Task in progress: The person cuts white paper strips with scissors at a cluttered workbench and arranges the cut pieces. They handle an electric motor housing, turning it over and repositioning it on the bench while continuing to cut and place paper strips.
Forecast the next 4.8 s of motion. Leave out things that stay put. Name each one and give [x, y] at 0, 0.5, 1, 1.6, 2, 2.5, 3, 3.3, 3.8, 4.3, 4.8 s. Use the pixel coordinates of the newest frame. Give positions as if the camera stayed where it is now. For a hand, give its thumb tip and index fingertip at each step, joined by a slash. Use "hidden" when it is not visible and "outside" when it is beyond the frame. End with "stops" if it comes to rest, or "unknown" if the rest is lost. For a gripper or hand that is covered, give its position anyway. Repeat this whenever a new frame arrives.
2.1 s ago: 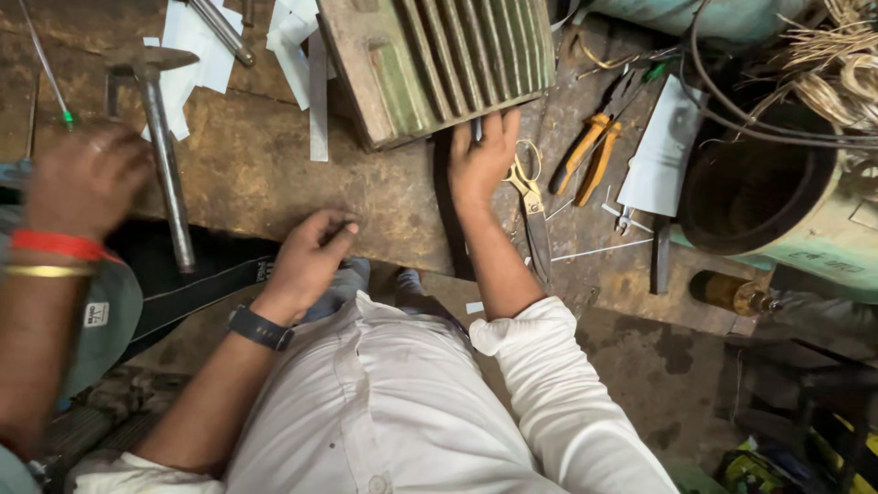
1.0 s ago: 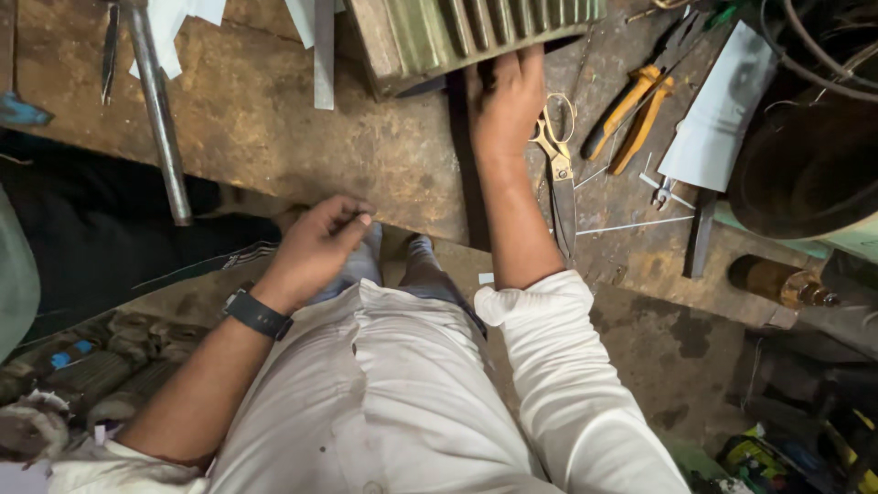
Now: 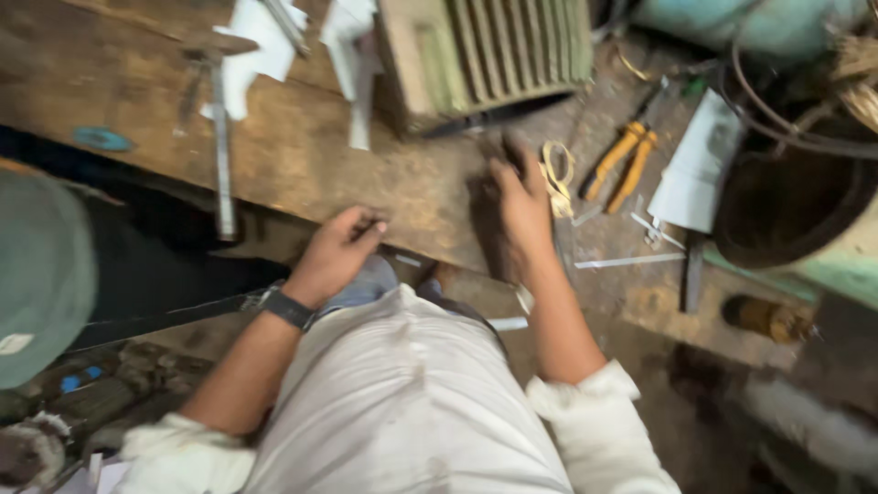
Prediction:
flat white paper strip: hidden hidden hidden [325, 27] [390, 215] [306, 163] stops
left hand: [384, 228]/[386, 221] [356, 101]/[358, 66] [357, 19]/outside [296, 10]/outside [374, 193]/[375, 168] [300, 99]/[281, 64] [308, 130]/[294, 88] [297, 136]/[284, 97] [292, 138]/[286, 103] [302, 132]/[291, 97] [326, 157]/[322, 120]
right hand: [497, 165]/[504, 137] [508, 234]/[503, 223] [479, 247]/[477, 236] [472, 256]/[475, 243] [438, 236]/[447, 218] [479, 265]/[488, 243] [515, 292]/[523, 278] [542, 285]/[547, 280] [495, 369]/[502, 361] [487, 363]/[495, 356] [474, 340]/[481, 327]

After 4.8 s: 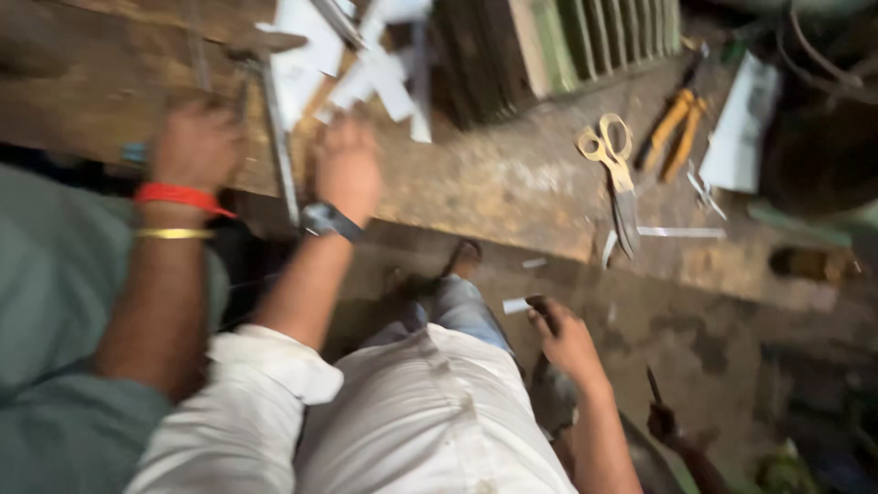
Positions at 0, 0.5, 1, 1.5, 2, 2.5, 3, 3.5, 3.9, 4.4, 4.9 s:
creased white paper strip: hidden hidden hidden [333, 164] [575, 198] [577, 226] [538, 212] [519, 210] [549, 210] [531, 235] [490, 239]
left hand: [371, 149]/[364, 111] [351, 115]/[327, 79] [339, 147]/[319, 111] [328, 213]/[330, 189] [536, 201]/[530, 183] [576, 234]/[585, 171] [530, 225]/[532, 203] [510, 207]/[512, 198] [537, 212]/[541, 196] [524, 229]/[523, 217] [484, 240]/[475, 223]
right hand: [531, 312]/[533, 300] [549, 256]/[548, 240] [569, 231]/[569, 208] [603, 207]/[596, 191] outside [609, 229]/[624, 205] [560, 219]/[566, 208] [535, 227]/[541, 212] [563, 214]/[569, 206] [540, 246]/[540, 235] [510, 263]/[516, 244]

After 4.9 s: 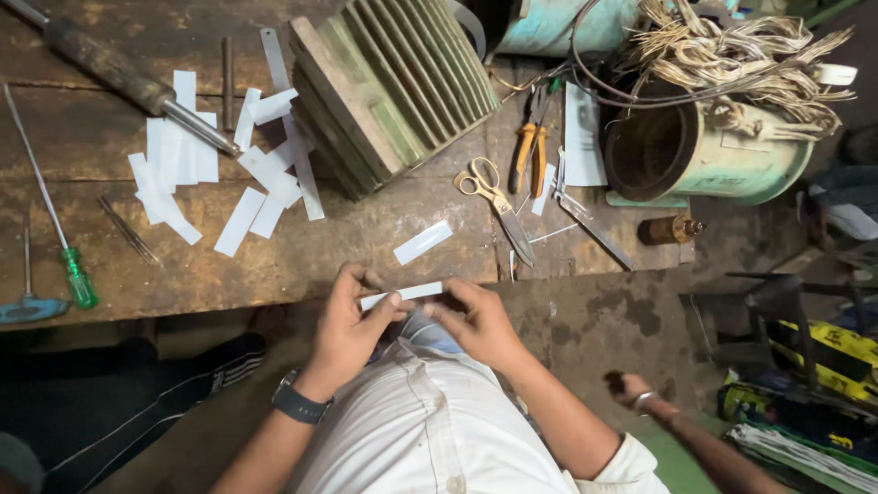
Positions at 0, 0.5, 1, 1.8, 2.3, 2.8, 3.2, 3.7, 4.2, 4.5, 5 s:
gold-handled scissors: [499, 202] [499, 202] [499, 202] [499, 202] [499, 202] [498, 192] [470, 205] [462, 219] [505, 200] [524, 212] [499, 188]
flat white paper strip: [423, 242] [422, 240] [269, 205] [280, 204] stops
creased white paper strip: [402, 295] [448, 276] [434, 288] [457, 283] [479, 286] [439, 243] [415, 218] [417, 218] [479, 231] [489, 239] [457, 232]
left hand: [396, 298]/[385, 285] [421, 290]/[421, 255] [334, 238]/[323, 225] [458, 257]/[457, 249] [482, 256]/[476, 240] [439, 208]/[438, 204] [446, 249]/[440, 219] [447, 248]/[443, 230] [488, 269]/[498, 257] [489, 224]/[473, 219] [447, 204]/[445, 201]
right hand: [426, 310]/[427, 291] [475, 265]/[472, 252] [461, 275]/[460, 255] [481, 266]/[483, 254] [493, 249]/[489, 241] [492, 201]/[511, 178] [464, 212]/[467, 198] [462, 221]/[460, 202] [471, 223]/[468, 226] [487, 223]/[494, 213] [482, 192]/[491, 180]

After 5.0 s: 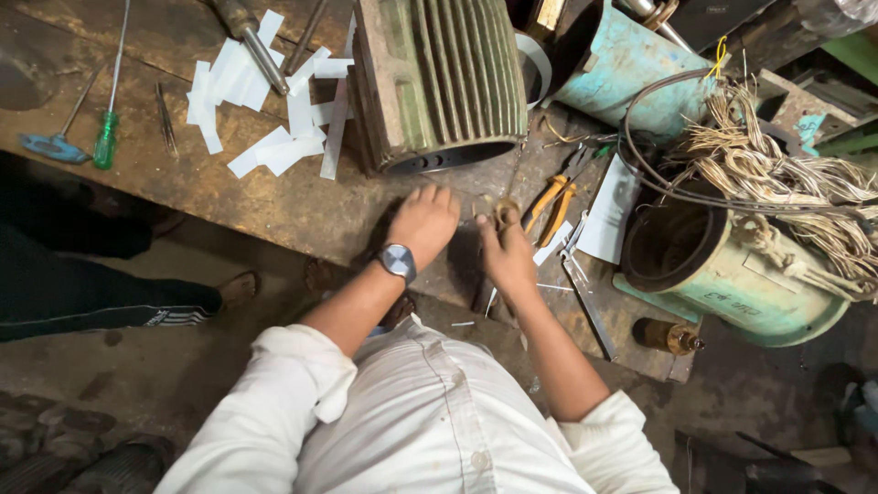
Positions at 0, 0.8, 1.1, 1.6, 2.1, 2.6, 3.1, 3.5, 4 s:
gold-handled scissors: [502, 224] [461, 244] [484, 222] [490, 234] stops
creased white paper strip: [439, 243] [413, 225] [416, 224] [423, 224] [434, 178] hidden hidden hidden hidden
left hand: [447, 218]/[446, 215] [428, 264]/[435, 246] [431, 248]/[442, 239] [416, 224]/[419, 218] [360, 214]/[363, 208] [332, 232]/[334, 228] [333, 239]/[338, 233] [330, 244]/[333, 241] [326, 247]/[331, 244]
right hand: [482, 219]/[497, 213] [465, 240]/[463, 227] [478, 222]/[494, 208] [426, 235]/[436, 213] [422, 168]/[435, 156] [419, 178]/[428, 165] [421, 163]/[435, 154] [423, 167]/[433, 154] [417, 170]/[425, 182]

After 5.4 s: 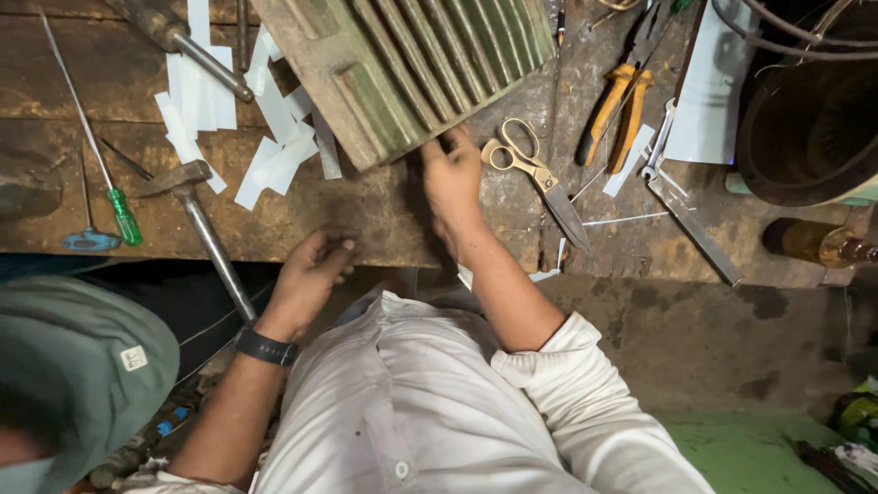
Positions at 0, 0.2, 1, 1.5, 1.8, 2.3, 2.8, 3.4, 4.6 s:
narrow white paper strip: [202, 166] [202, 166] [202, 166] [202, 166] [202, 166] [203, 158] [269, 224] [455, 297] [446, 308]
left hand: [350, 248]/[355, 239] [345, 247]/[351, 238] [307, 181]/[297, 165] [247, 205]/[221, 176] [258, 217]/[233, 202] [244, 197]/[212, 173] [280, 269]/[277, 250] [457, 289]/[445, 262] [431, 308]/[423, 293]
right hand: [426, 133]/[425, 113] [417, 142]/[414, 124] [466, 230]/[458, 222] [497, 230]/[488, 223] [497, 234]/[489, 229] [499, 236]/[491, 229] [510, 231]/[503, 222] [471, 277]/[470, 259] [470, 295]/[467, 284]

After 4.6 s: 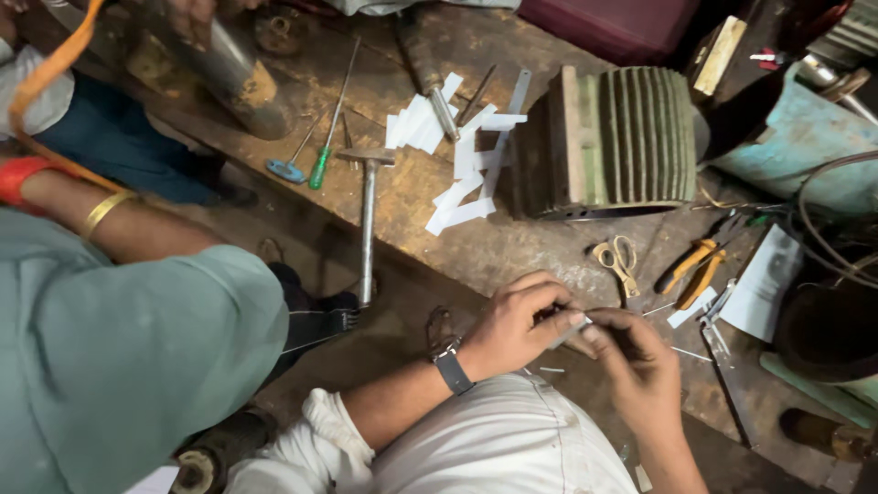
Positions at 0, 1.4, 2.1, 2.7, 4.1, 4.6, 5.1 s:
gold-handled scissors: [627, 284] [627, 284] [627, 284] [604, 292] [654, 295] [678, 321] [606, 297]
narrow white paper strip: [573, 329] [543, 322] [563, 331] [549, 264] [592, 306] [569, 286] [549, 269]
left hand: [579, 316]/[567, 308] [538, 315]/[540, 308] [565, 322]/[565, 312] [547, 307]/[564, 283] [596, 321]/[594, 298] [617, 299]/[614, 289] [558, 307]/[563, 295]
right hand: [591, 330]/[592, 321] [559, 335]/[562, 324] [583, 338]/[586, 331] [596, 286]/[612, 281] [620, 297]/[619, 289] [633, 303]/[642, 306] [599, 287]/[619, 276]

